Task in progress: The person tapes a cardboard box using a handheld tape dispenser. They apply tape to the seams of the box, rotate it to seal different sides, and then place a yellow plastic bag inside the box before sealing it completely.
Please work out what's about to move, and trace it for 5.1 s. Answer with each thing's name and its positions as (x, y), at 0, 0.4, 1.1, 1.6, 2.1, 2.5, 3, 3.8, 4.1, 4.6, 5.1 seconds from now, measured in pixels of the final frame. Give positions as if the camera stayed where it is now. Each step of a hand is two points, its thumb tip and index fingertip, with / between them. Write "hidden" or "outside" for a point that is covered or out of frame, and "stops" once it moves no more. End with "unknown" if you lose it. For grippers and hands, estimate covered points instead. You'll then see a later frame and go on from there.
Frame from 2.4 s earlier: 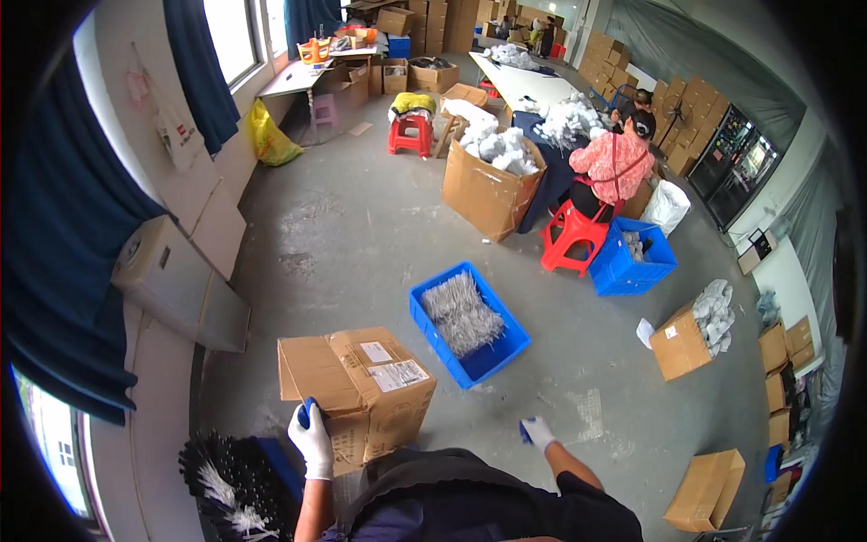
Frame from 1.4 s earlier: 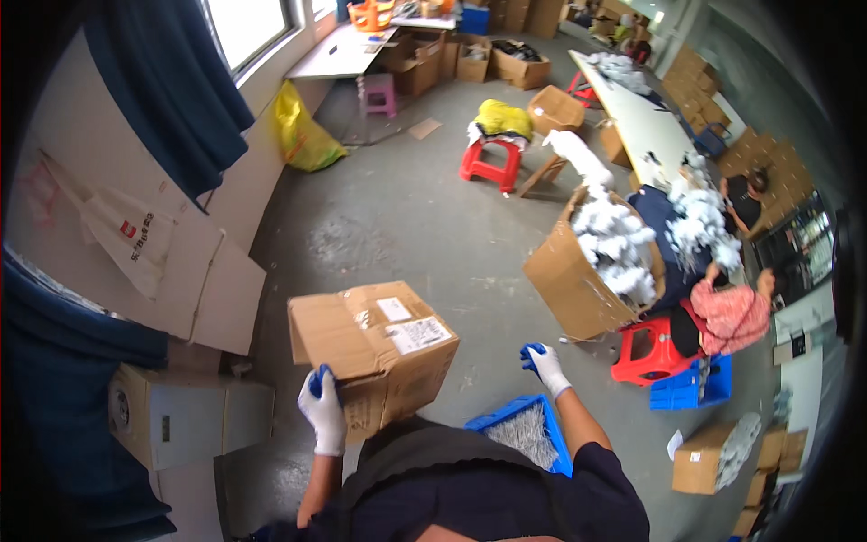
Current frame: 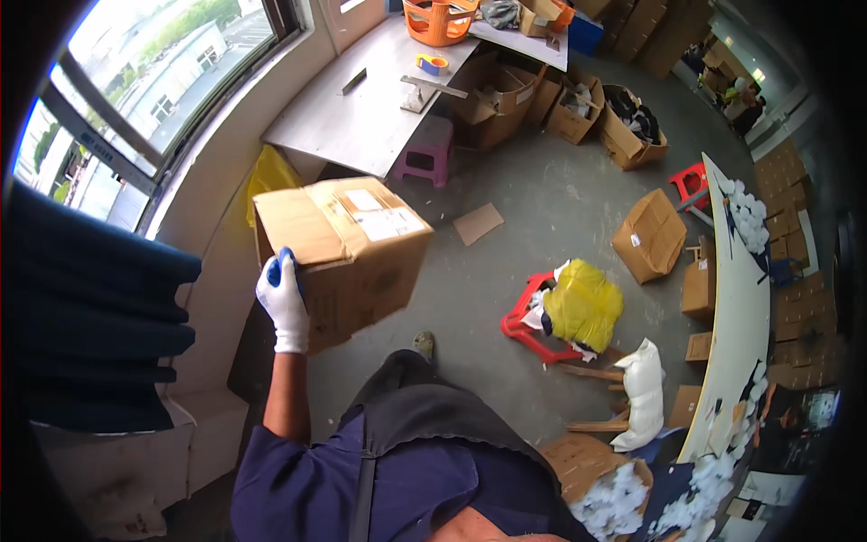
printed cardboard box: (344, 257) (342, 88) (357, 54) (372, 47) (379, 47) (384, 53) (380, 55) (357, 61) stops
blue and orange tape dispenser: (432, 64) (432, 64) (432, 64) (421, 74) (424, 72) (442, 26) (447, 45) (405, 53) (402, 59) (405, 50) (414, 51)
left hand: (285, 249)/(293, 268) (312, 106)/(309, 122) (392, 89)/(386, 97) (384, 97)/(378, 99) (366, 77)/(351, 86) (345, 72)/(337, 78) (364, 107)/(346, 109) (330, 172)/(348, 172) (352, 87)/(356, 89) (391, 36)/(386, 41) (399, 46)/(397, 51)
right hand: (513, 425)/(509, 431) (522, 354)/(521, 363) (452, 91)/(456, 86) (414, 86)/(413, 74) (421, 76)/(423, 72) (448, 32)/(438, 29) (453, 35)/(440, 36) (402, 39)/(390, 45) (400, 44)/(389, 51) (402, 35)/(390, 45) (415, 40)/(401, 46)

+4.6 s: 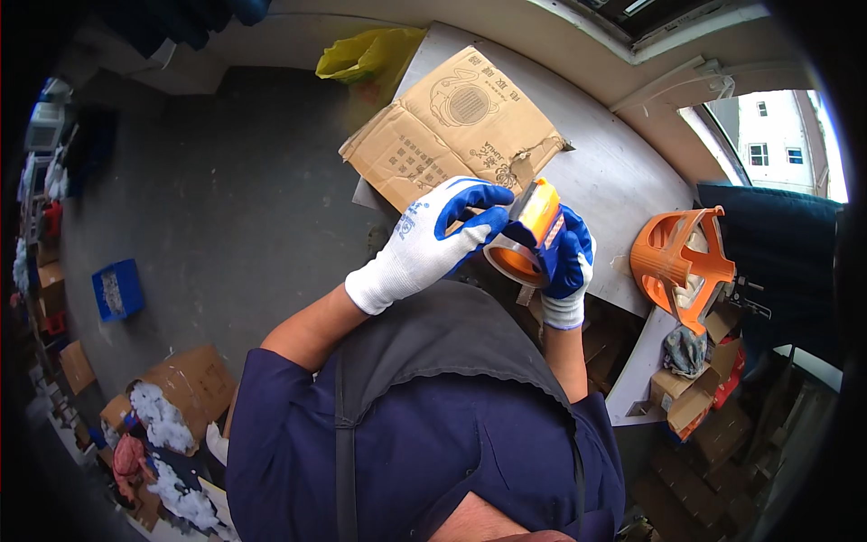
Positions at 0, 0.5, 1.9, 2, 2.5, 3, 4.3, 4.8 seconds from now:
blue and orange tape dispenser: (528, 237) (525, 255) (496, 284) (491, 285) (482, 262) (486, 262) (491, 256) (511, 261)
left hand: (497, 217)/(504, 202) (482, 234)/(489, 227) (453, 252)/(453, 247) (447, 252)/(447, 247) (448, 231)/(444, 223) (392, 213)/(374, 189) (452, 217)/(453, 207) (413, 166)/(416, 164)
right hand: (564, 233)/(550, 205) (551, 259)/(545, 228) (519, 294)/(523, 270) (514, 295)/(520, 271) (500, 269)/(507, 248) (507, 267)/(511, 247) (489, 282)/(508, 232) (504, 287)/(524, 244)

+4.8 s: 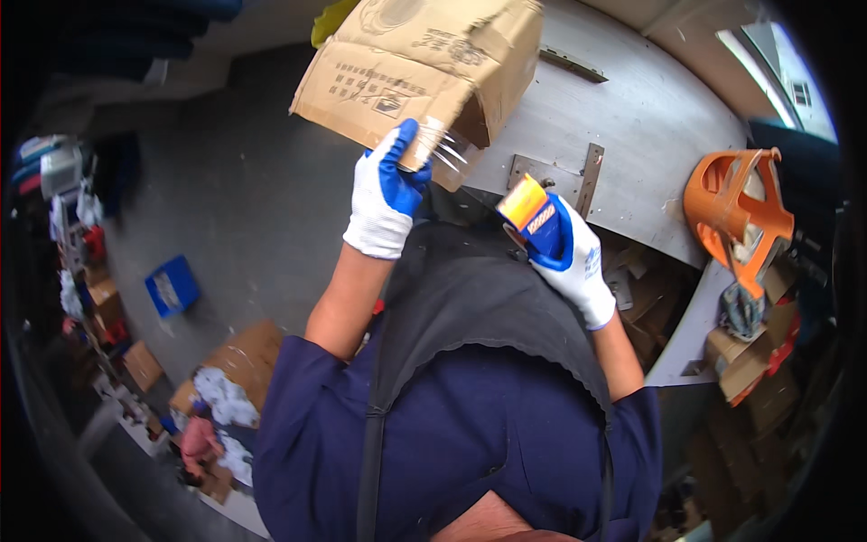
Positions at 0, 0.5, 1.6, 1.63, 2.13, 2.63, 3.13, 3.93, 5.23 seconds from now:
printed cardboard box: (423, 75) (395, 31) (334, 32) (329, 35) (305, 42) (325, 54) (364, 44) (396, 48) (374, 49)
blue and orange tape dispenser: (534, 220) (437, 98) (319, 61) (315, 62) (304, 67) (302, 102) (379, 110) (431, 112) (469, 125)
left hand: (406, 124)/(411, 120) (291, 53)/(310, 39) (278, 76)/(284, 65) (275, 79)/(282, 68) (231, 110)/(247, 85) (240, 112)/(252, 116) (259, 108)/(266, 99) (285, 90)/(296, 83) (379, 145)/(379, 113)
right hand: (532, 246)/(551, 197) (436, 137)/(461, 77) (318, 83)/(324, 31) (317, 83)/(321, 32) (320, 92)/(308, 37) (322, 126)/(315, 72) (393, 144)/(385, 80) (446, 153)/(442, 87) (472, 157)/(474, 102)

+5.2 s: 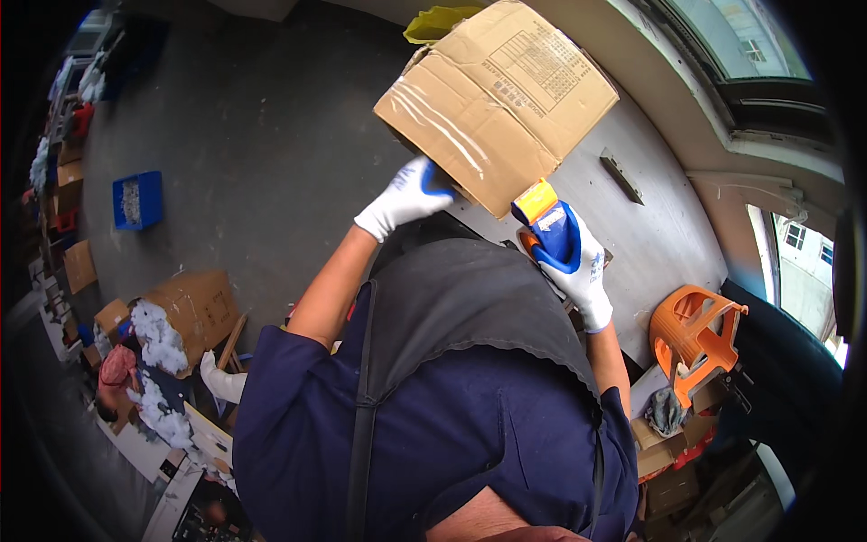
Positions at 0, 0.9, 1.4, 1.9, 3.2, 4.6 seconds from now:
printed cardboard box: (496, 106) (479, 79) (463, 83) (456, 83) (511, 109) (463, 91)
blue and orange tape dispenser: (545, 222) (527, 172) (521, 169) (496, 172) (531, 177) (517, 193)
left hand: (458, 198)/(467, 165) (483, 168)/(483, 185) (468, 172)/(465, 160) (443, 163)/(440, 193) (409, 88)/(417, 87) (377, 137)/(405, 122)
right hand: (535, 250)/(558, 205) (519, 211)/(549, 157) (516, 204)/(543, 150) (498, 206)/(519, 148) (524, 203)/(547, 153) (511, 214)/(526, 169)

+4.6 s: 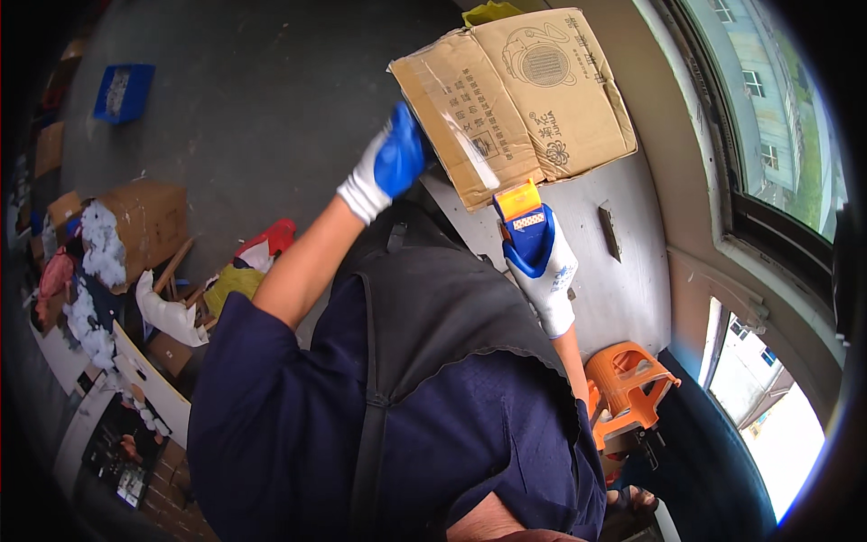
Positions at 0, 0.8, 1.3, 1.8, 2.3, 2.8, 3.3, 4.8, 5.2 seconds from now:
printed cardboard box: (515, 106) (529, 91) (548, 131) (550, 141) (510, 102) (533, 117) (528, 99) (591, 101) (587, 93)
blue and orange tape dispenser: (524, 224) (531, 170) (523, 191) (526, 229) (494, 170) (509, 172) (524, 152) (565, 133) (570, 162)
left hand: (411, 114)/(441, 108) (480, 138)/(487, 150) (459, 81)/(476, 84) (438, 93)/(458, 90) (397, 41)/(428, 53) (428, 87)/(461, 85) (480, 163)/(477, 169) (512, 137)/(523, 149) (522, 131)/(534, 140)
right hand: (511, 241)/(543, 205) (510, 199)/(554, 162) (501, 223)/(550, 182) (508, 258)/(538, 238) (479, 211)/(523, 179) (493, 206)/(529, 179) (512, 175)/(544, 158) (542, 170)/(580, 162) (547, 188)/(592, 158)

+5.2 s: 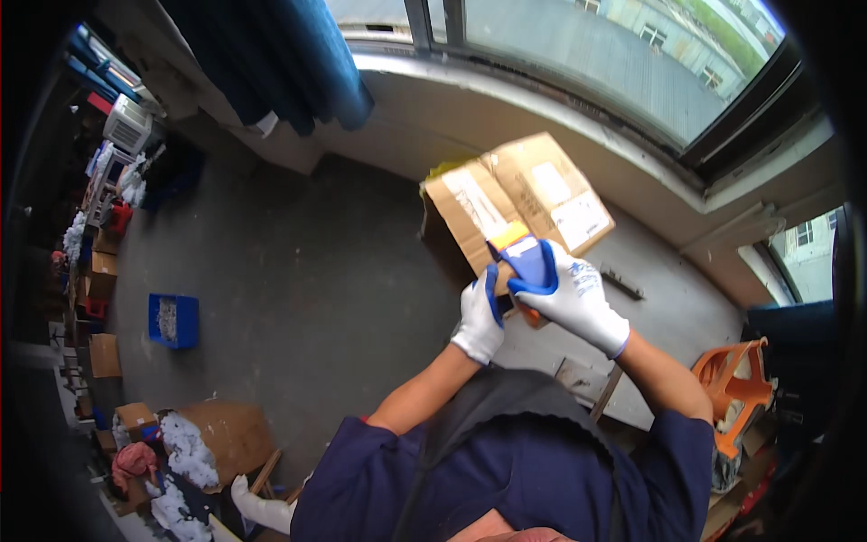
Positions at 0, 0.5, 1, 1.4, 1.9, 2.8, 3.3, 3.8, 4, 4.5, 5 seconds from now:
printed cardboard box: (515, 206) (513, 228) (520, 228) (510, 216) (498, 214) (476, 222) (449, 243) (454, 243) (466, 248) (512, 262) (510, 254)
blue and orange tape dispenser: (522, 264) (531, 291) (522, 297) (542, 314) (525, 307) (503, 285) (522, 314) (538, 327) (559, 342) (557, 352) (545, 351)
left hand: (491, 263)/(505, 264) (474, 252)/(491, 259) (447, 193)/(453, 192) (425, 191)/(439, 188) (490, 295)/(483, 267) (410, 217)/(421, 215) (367, 244)/(377, 241) (360, 246)/(380, 239) (365, 246)/(385, 238) (411, 254)/(427, 251) (488, 336)/(493, 318)
right hand: (514, 292)/(537, 250) (525, 309)/(547, 268) (518, 328)/(541, 285) (534, 343)/(556, 300) (519, 333)/(539, 292) (502, 318)/(520, 273) (524, 341)/(536, 296) (542, 356)/(547, 307) (562, 376)/(570, 319) (556, 380)/(569, 335) (544, 373)/(557, 331)

